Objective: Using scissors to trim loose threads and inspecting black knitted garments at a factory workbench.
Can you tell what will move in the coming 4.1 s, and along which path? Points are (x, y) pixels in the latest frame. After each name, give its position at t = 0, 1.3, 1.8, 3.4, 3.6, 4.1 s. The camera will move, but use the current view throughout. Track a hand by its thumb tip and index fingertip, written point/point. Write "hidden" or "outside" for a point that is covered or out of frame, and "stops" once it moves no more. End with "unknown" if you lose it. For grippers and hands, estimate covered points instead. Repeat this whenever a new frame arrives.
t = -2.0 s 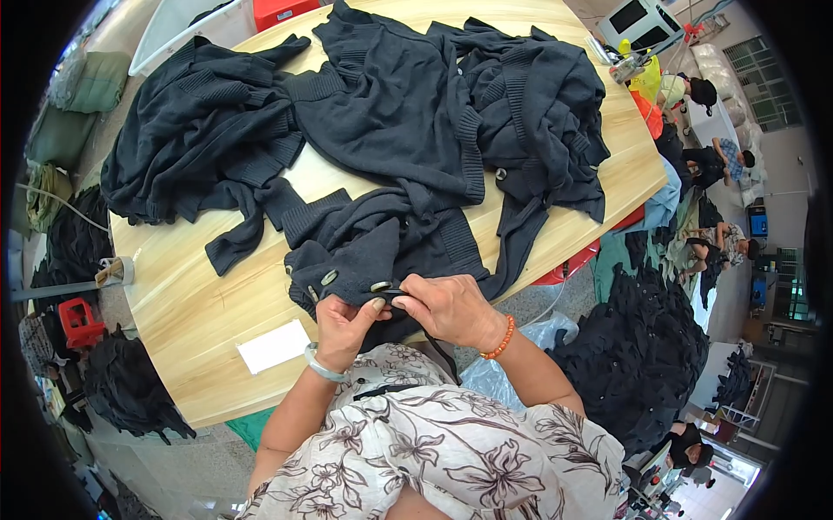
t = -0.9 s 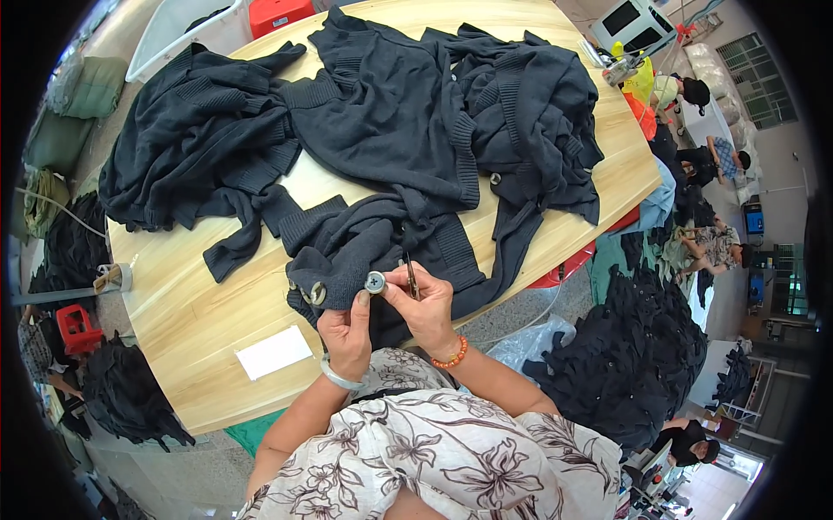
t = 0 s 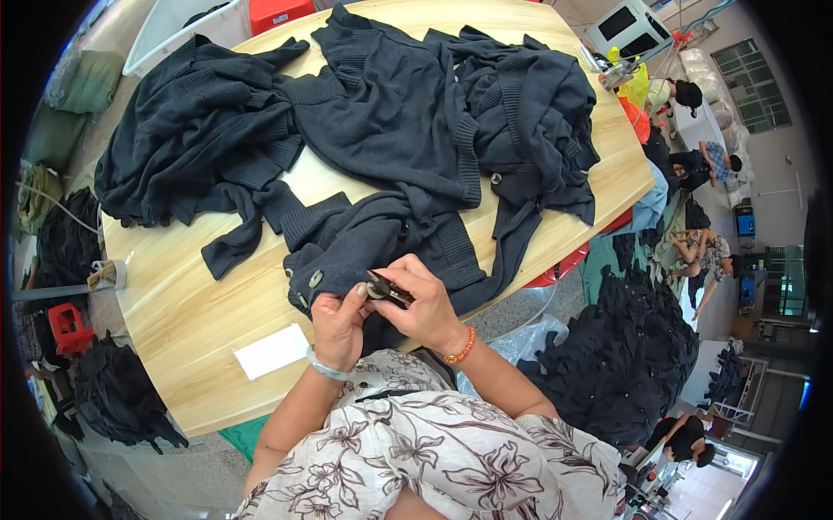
black knitted cardigan with buttons: (367, 247) (390, 244) (377, 245) (380, 246) stops
small black thread snips: (389, 289) (423, 289) (410, 306) (439, 304) (409, 304) (407, 310)
left hand: (360, 287)/(365, 274) (350, 273)/(364, 275) (333, 273)/(347, 275) (358, 286)/(375, 288) (370, 288)/(388, 290) (369, 286)/(383, 289)
right hand: (378, 300)/(375, 267) (406, 284)/(406, 280) (389, 318)/(387, 282) (411, 298)/(416, 271) (398, 309)/(397, 281) (406, 304)/(402, 287)

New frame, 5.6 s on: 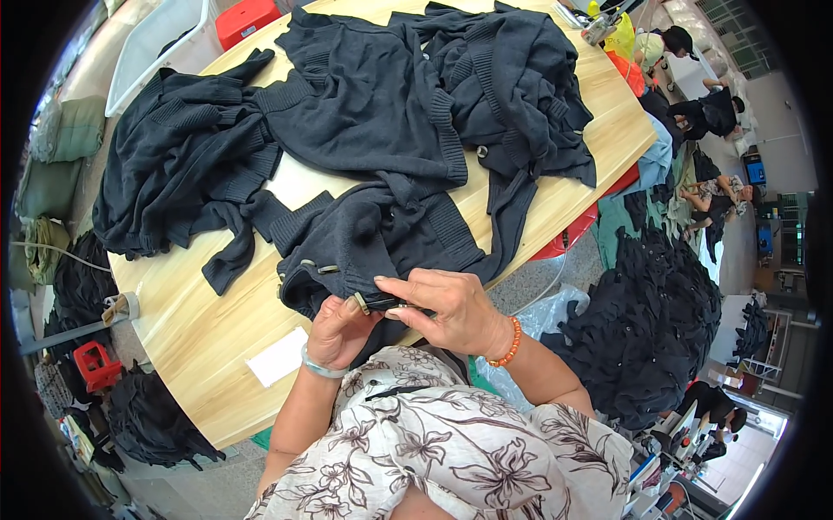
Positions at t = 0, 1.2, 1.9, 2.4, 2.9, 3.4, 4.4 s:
small black thread snips: (394, 304) (389, 312) (425, 283) (394, 299) (384, 299) (407, 282) (445, 253)
right hand: (398, 314)/(383, 280) (395, 311)/(373, 284) (409, 294)/(409, 266) (397, 307)/(380, 270) (395, 308)/(381, 275) (398, 306)/(384, 276) (422, 263)/(428, 247)

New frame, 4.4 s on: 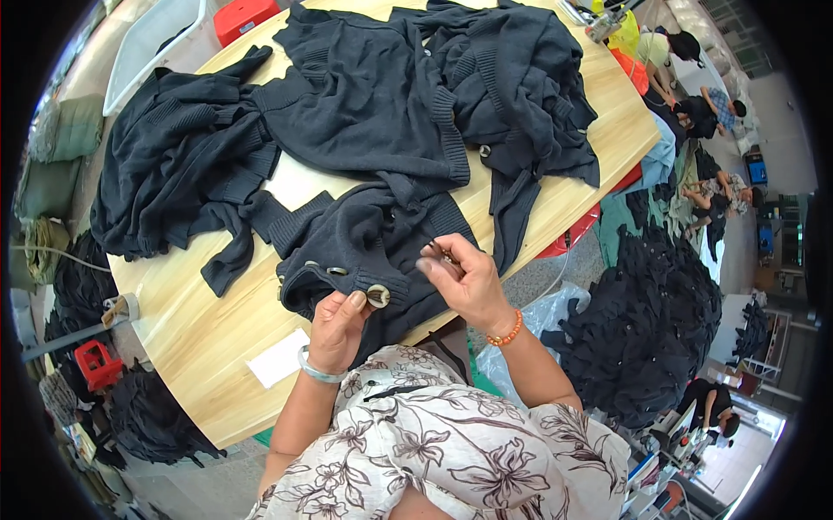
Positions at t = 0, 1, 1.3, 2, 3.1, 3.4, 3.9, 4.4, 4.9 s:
black knitted cardigan with buttons: (367, 247) (360, 247) (359, 247) (359, 245) (360, 246) (362, 244) (360, 256) (347, 274) (384, 278)
small black thread snips: (445, 257) (432, 292) (427, 293) (439, 286) (457, 264) (450, 276) (397, 280) (442, 271) (663, 263)
left hand: (356, 296)/(364, 301) (369, 287)/(377, 297) (371, 285)/(380, 291) (379, 288)/(387, 284) (370, 280)/(380, 285) (363, 277)/(375, 276) (362, 275)/(370, 273) (386, 305)/(384, 295) (339, 304)/(297, 277)
right hand: (422, 267)/(428, 251) (401, 300)/(406, 256) (405, 293)/(401, 253) (405, 296)/(413, 259) (426, 268)/(430, 264) (421, 277)/(420, 259) (403, 291)/(413, 276) (424, 274)/(426, 253) (633, 251)/(644, 226)

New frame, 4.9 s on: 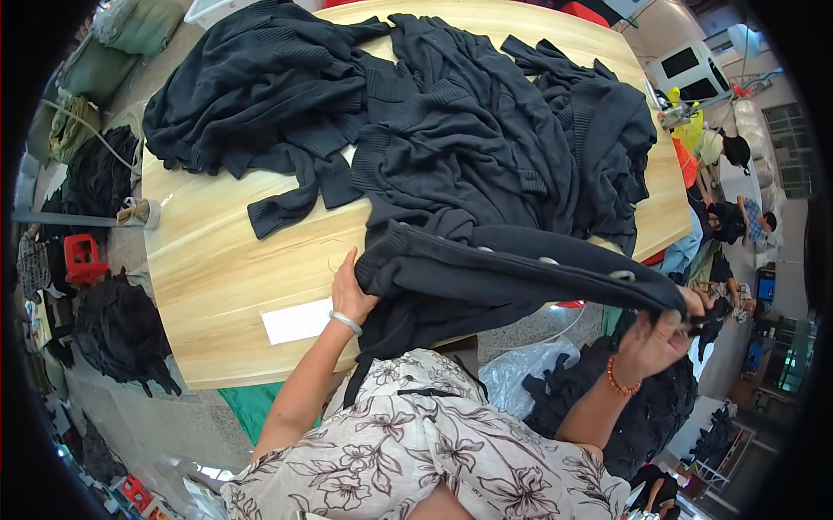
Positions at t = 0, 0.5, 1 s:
black knitted cardigan with buttons: (456, 276) (487, 309) (391, 506)
small black thread snips: (686, 325) (690, 298) (548, 296)
left hand: (378, 287)/(349, 248) (235, 289)/(228, 265) unknown
right hand: (669, 310)/(678, 296) (671, 286)/(677, 278) (533, 305)/(536, 286)

